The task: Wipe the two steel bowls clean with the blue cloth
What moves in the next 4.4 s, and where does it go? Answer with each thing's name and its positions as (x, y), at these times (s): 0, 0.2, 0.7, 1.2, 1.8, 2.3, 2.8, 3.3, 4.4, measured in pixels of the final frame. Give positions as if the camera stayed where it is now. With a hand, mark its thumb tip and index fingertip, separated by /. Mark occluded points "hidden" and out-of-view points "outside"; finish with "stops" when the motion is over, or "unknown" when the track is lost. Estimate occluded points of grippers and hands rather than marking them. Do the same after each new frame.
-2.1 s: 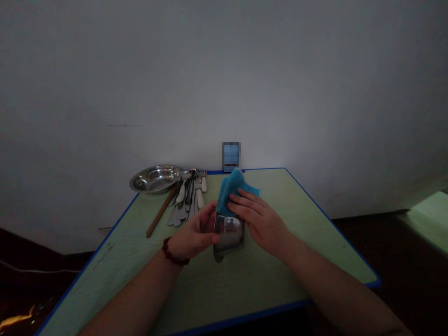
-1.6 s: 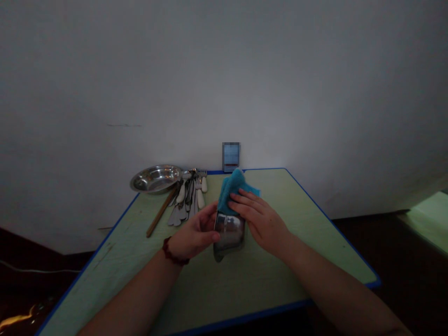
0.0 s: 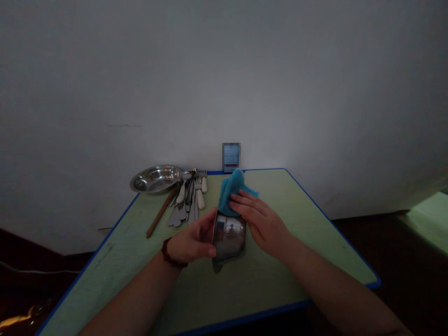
left hand: (216, 256)/(235, 209) (216, 251)/(234, 211) (220, 243)/(233, 208) (223, 240)/(234, 209) (225, 256)/(236, 207) (224, 254)/(235, 205) (222, 247)/(233, 204) (222, 243)/(234, 203) (228, 254)/(237, 208)

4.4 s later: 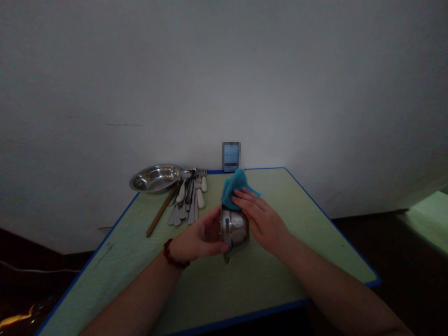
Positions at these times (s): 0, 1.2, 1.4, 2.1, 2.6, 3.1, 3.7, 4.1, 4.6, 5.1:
left hand: (228, 251)/(238, 206) (224, 242)/(236, 207) (224, 240)/(237, 206) (224, 228)/(236, 204) (221, 224)/(233, 199) (225, 245)/(231, 203) (226, 248)/(235, 207) (223, 240)/(232, 203) (222, 231)/(233, 202) (220, 244)/(232, 202)
right hand: (247, 214)/(229, 199) (246, 215)/(228, 206) (247, 216)/(228, 206) (246, 217)/(227, 209) (246, 217)/(226, 210) (246, 215)/(228, 206) (247, 215)/(229, 200) (248, 216)/(228, 202) (247, 218)/(227, 207) (246, 217)/(228, 207)

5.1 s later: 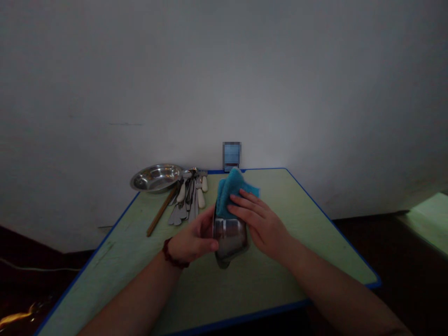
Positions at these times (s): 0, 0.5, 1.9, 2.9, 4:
left hand: (219, 248)/(232, 204) (224, 263)/(235, 213) (226, 276)/(241, 232) (227, 237)/(235, 217) (224, 222)/(229, 206)

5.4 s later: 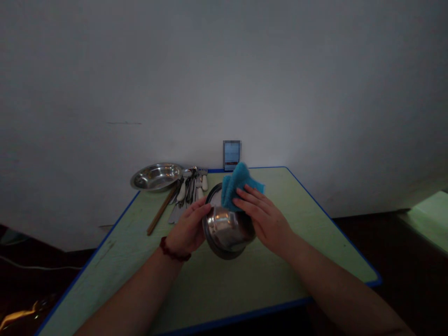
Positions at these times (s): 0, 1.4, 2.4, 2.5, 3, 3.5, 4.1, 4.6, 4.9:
round steel bowl: (228, 221) (228, 217) (227, 215) (226, 214) (224, 212) (222, 209) (223, 203) (223, 200) (223, 198)
left hand: (215, 204)/(220, 198) (215, 208)/(219, 200) (209, 204)/(215, 196) (208, 202)/(214, 196) (204, 199)/(213, 191) (203, 196)/(211, 190) (197, 193)/(206, 187) (197, 193)/(204, 187) (199, 195)/(204, 191)
right hand: (251, 213)/(232, 202) (253, 209)/(235, 196) (255, 203)/(241, 188) (255, 203)/(241, 187) stops

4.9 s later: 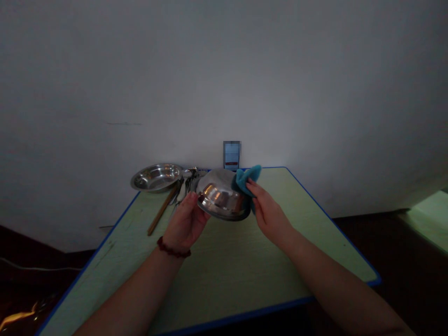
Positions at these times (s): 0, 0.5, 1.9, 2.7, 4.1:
round steel bowl: (223, 194) (222, 193) (220, 187) (222, 191) (229, 186)
left hand: (200, 191)/(204, 187) (196, 190)/(201, 185) (199, 186)/(202, 179) (215, 201)/(216, 185) (228, 212)/(228, 200)
right hand: (255, 202)/(245, 182) (255, 203)/(245, 183) (253, 209)/(236, 194) (250, 210)/(236, 191) (254, 200)/(248, 177)

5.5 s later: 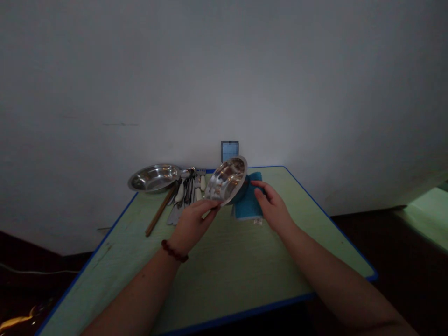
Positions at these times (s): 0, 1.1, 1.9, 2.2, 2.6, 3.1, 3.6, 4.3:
round steel bowl: (227, 182) (228, 187) (229, 187) (229, 187) (229, 186) (227, 185) (222, 189) (222, 193)
blue cloth: (249, 198) (251, 214) (248, 219) (248, 219) (247, 219) (246, 221) (243, 226) (236, 228)
left hand: (219, 209)/(225, 207) (214, 208)/(222, 206) (218, 209)/(226, 207) (217, 208)/(224, 206) (213, 205)/(210, 184) unknown
right hand: (254, 190)/(250, 185) (257, 182)/(252, 195) (251, 190)/(252, 202) (251, 190)/(252, 202) (252, 189)/(251, 201) (251, 189)/(247, 199) (247, 191)/(246, 203) (246, 192)/(247, 203)

